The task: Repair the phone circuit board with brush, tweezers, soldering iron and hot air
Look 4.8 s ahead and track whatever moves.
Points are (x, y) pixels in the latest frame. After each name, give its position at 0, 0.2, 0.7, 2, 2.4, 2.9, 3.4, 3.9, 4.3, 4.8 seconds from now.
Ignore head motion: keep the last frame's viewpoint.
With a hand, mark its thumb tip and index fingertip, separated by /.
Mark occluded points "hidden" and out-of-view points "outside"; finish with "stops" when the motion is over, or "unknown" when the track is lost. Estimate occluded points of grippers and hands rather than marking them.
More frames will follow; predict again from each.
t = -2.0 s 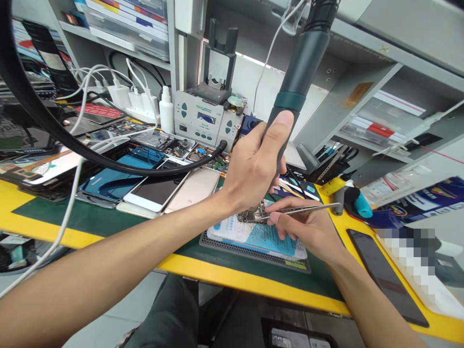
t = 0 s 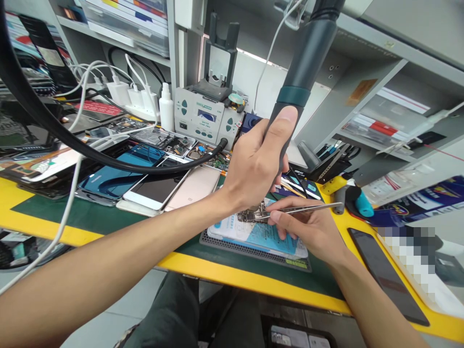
left hand: (295, 96)/(293, 152) (295, 97)/(293, 151) (297, 95)/(292, 152) (296, 96)/(292, 153) (297, 99)/(293, 153) (298, 103)/(295, 153) (298, 105)/(295, 155) (300, 110)/(296, 156) (298, 108)/(294, 156) (296, 112)/(294, 157)

